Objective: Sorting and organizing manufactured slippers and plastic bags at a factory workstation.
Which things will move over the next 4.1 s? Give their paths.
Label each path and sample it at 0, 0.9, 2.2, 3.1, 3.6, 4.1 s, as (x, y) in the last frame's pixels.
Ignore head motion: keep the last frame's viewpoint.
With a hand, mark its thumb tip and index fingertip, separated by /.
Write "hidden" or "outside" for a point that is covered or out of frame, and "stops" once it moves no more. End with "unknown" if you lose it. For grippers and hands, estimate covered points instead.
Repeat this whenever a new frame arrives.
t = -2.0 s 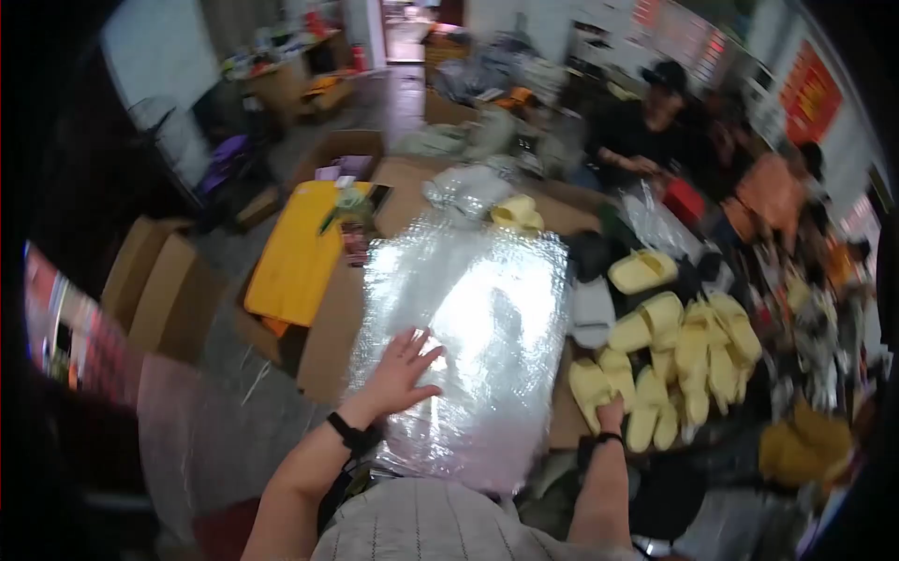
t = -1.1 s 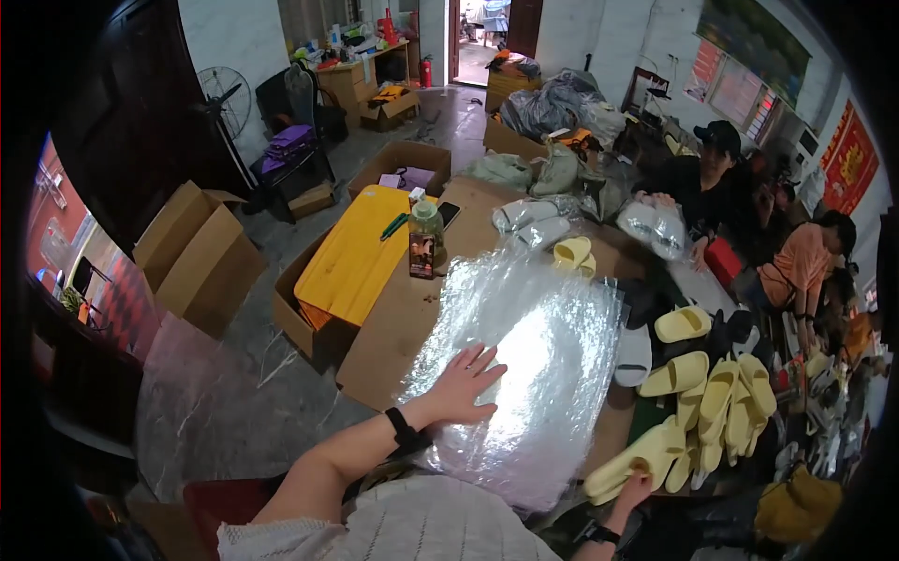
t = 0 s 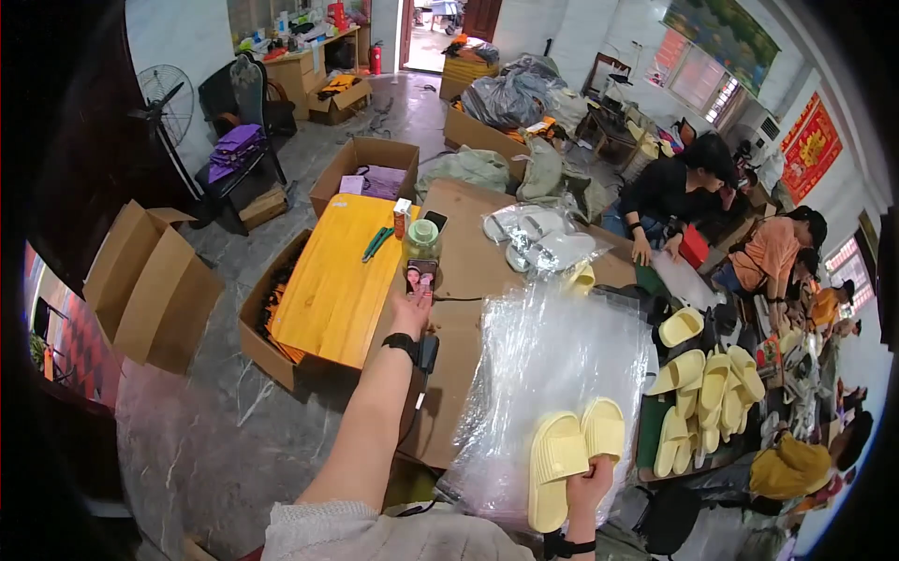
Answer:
pair of yellow slippers: (573, 454) (576, 453) (652, 490) (598, 506) (596, 419) (594, 425)
clear plastic bag: hidden hidden (558, 420) (586, 428) (601, 440) (585, 422)
left hand: (391, 285)/(409, 293) (437, 289)/(446, 290) (546, 454)/(560, 423) (591, 479)/(599, 458) (598, 524)/(618, 503) (558, 442)/(558, 402)
right hand: (574, 458)/(589, 470) (576, 457)/(589, 471) (651, 496)/(653, 495) (593, 508)/(604, 510) (593, 421)/(601, 427) outside/(599, 549)

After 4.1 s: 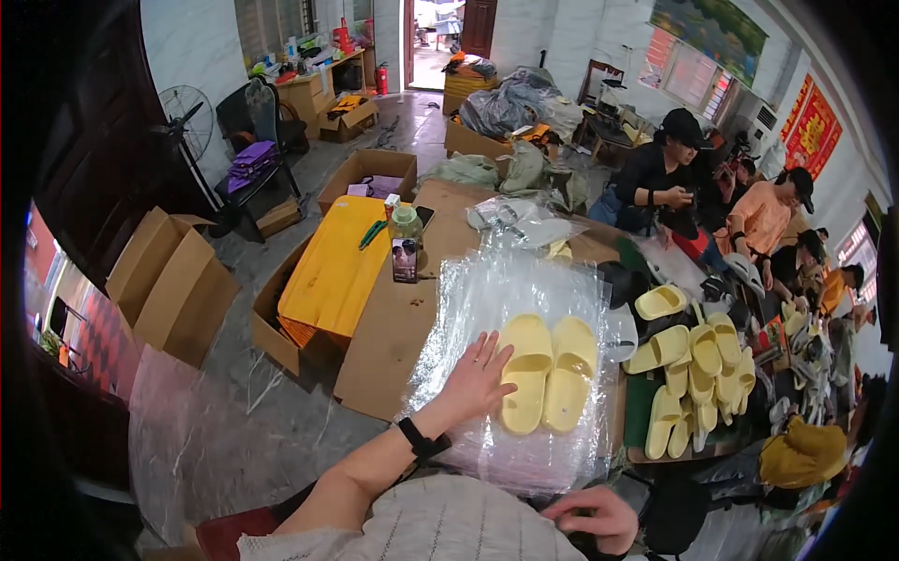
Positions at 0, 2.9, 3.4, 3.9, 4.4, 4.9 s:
left hand: (512, 388)/(510, 346) (432, 351)/(415, 327) (454, 394)/(430, 344) (503, 411)/(504, 375) (502, 410)/(504, 374) unknown
right hand: (567, 519)/(552, 501) (562, 399)/(589, 374) (557, 413)/(591, 397) (614, 344)/(614, 340) (617, 338)/(617, 333) (619, 344)/(619, 348)

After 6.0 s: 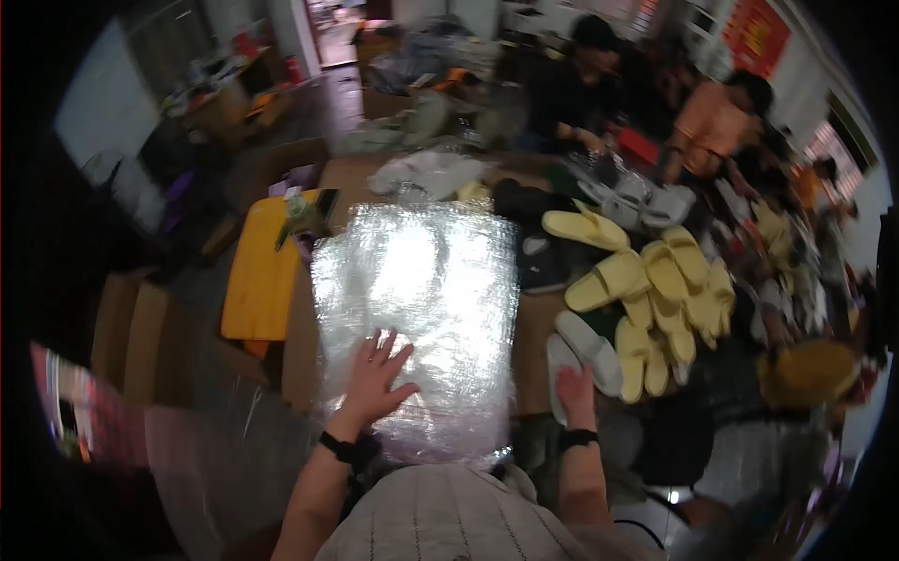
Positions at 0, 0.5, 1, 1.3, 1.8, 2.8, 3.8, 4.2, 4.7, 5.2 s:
pair of light grey slippers: (582, 365) (590, 366) (603, 394) (602, 390) (387, 373) (418, 396) (486, 418) (451, 430) (437, 439) (413, 431)
left hand: (415, 388)/(407, 350) (427, 385)/(422, 345) (434, 384)/(428, 343) (433, 384)/(425, 344) (434, 380)/(432, 344) (422, 393)/(420, 348) (426, 407)/(427, 352) (428, 371)/(427, 340) (431, 362)/(427, 330) (441, 378)/(436, 338)
right hand: (579, 364)/(566, 362) (599, 357)/(600, 364) (619, 401)/(625, 397) (647, 373)/(647, 353) (458, 366)/(471, 351) (492, 397)/(503, 397) (562, 428)/(578, 407) (533, 442)/(545, 418) (491, 456)/(498, 445) (474, 441)/(481, 432)

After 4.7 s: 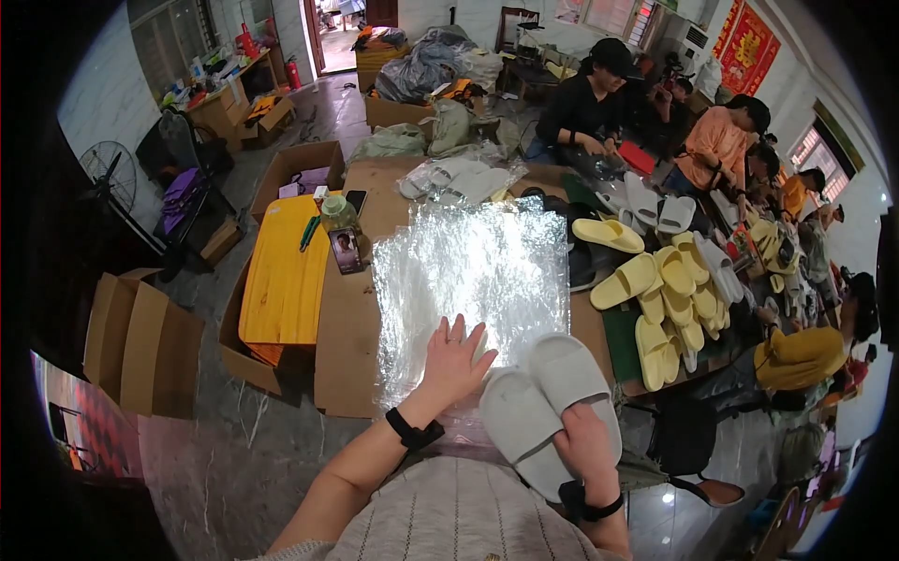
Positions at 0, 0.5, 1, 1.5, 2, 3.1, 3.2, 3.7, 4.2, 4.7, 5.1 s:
pair of light grey slippers: (551, 411) (532, 408) (532, 388) (530, 381) (503, 315) (491, 332) (491, 333) (516, 346) (620, 450) (594, 432) hidden
clear plastic bag: (483, 323) (486, 322) (487, 319) (487, 316) (491, 325) (486, 325) (487, 324) (515, 331) (623, 447) (597, 428) hidden
left hand: (492, 354)/(482, 325) (504, 368)/(496, 331) (499, 375)/(500, 324) (498, 375)/(502, 364) (512, 422)/(522, 411) (460, 354)/(451, 315) (461, 356)/(453, 316) (454, 363)/(442, 318) (445, 358)/(441, 321) (442, 358)/(439, 321) (435, 366)/(431, 327)
right hand: (557, 436)/(563, 424) (541, 424)/(547, 414) (539, 400)/(548, 396) (538, 390)/(548, 388) (512, 342)/(525, 338) (490, 335)/(509, 332) (493, 335)/(507, 333) (527, 350)/(536, 355) (613, 443)/(605, 448) (611, 423)/(612, 427) (643, 360)/(657, 358)

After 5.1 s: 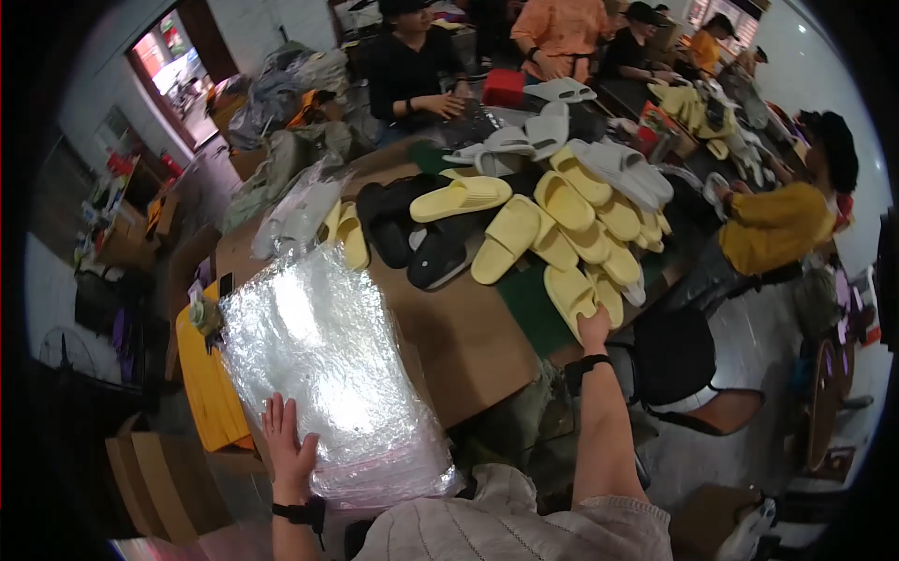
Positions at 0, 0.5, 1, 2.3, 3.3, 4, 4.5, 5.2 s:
pair of yellow slippers: (583, 297) (583, 297) (583, 297) (583, 297) (591, 306) (503, 353) (498, 403) (391, 478)
left hand: (313, 435)/(292, 402) (320, 432)/(294, 399) (328, 427)/(301, 397) (331, 423)/(304, 394) (323, 429)/(297, 397) (320, 432)/(298, 398) (339, 436)/(317, 398) (341, 433)/(338, 417)
right hand: (579, 313)/(599, 303) (492, 342)/(487, 357) outside (478, 360)/(466, 363) (576, 307)/(599, 297) (515, 360)/(523, 358) (532, 393)/(540, 373) (449, 464)/(456, 439)

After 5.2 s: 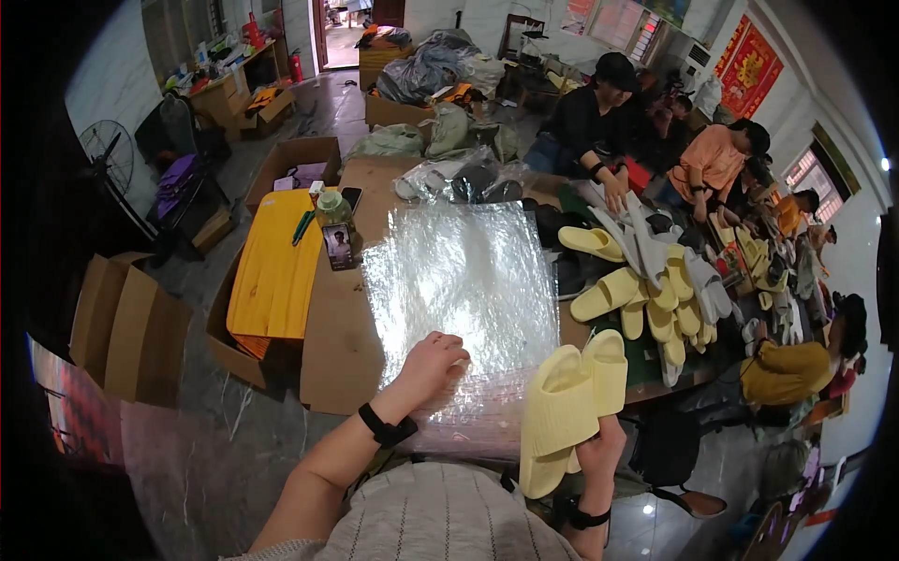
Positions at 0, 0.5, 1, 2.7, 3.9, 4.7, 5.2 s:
pair of yellow slippers: (572, 404) (514, 423) (524, 400) (470, 316) (478, 307) (481, 304) (498, 320)
clear plastic bag: (466, 323) (475, 322) (481, 319) (480, 324) (484, 316) (484, 315) (495, 322)
left hand: (461, 374)/(467, 358) (479, 348)/(476, 345) (488, 375)/(496, 364) (457, 385)/(482, 352) (463, 348)/(462, 312) (460, 351)/(446, 307) (464, 352)/(437, 310)
right hand: (575, 420)/(589, 400) (530, 438)/(535, 420) (527, 408)/(541, 407) (482, 366)/(494, 339) (481, 321)/(506, 320) (485, 304)/(499, 311) (497, 319)/(519, 325)

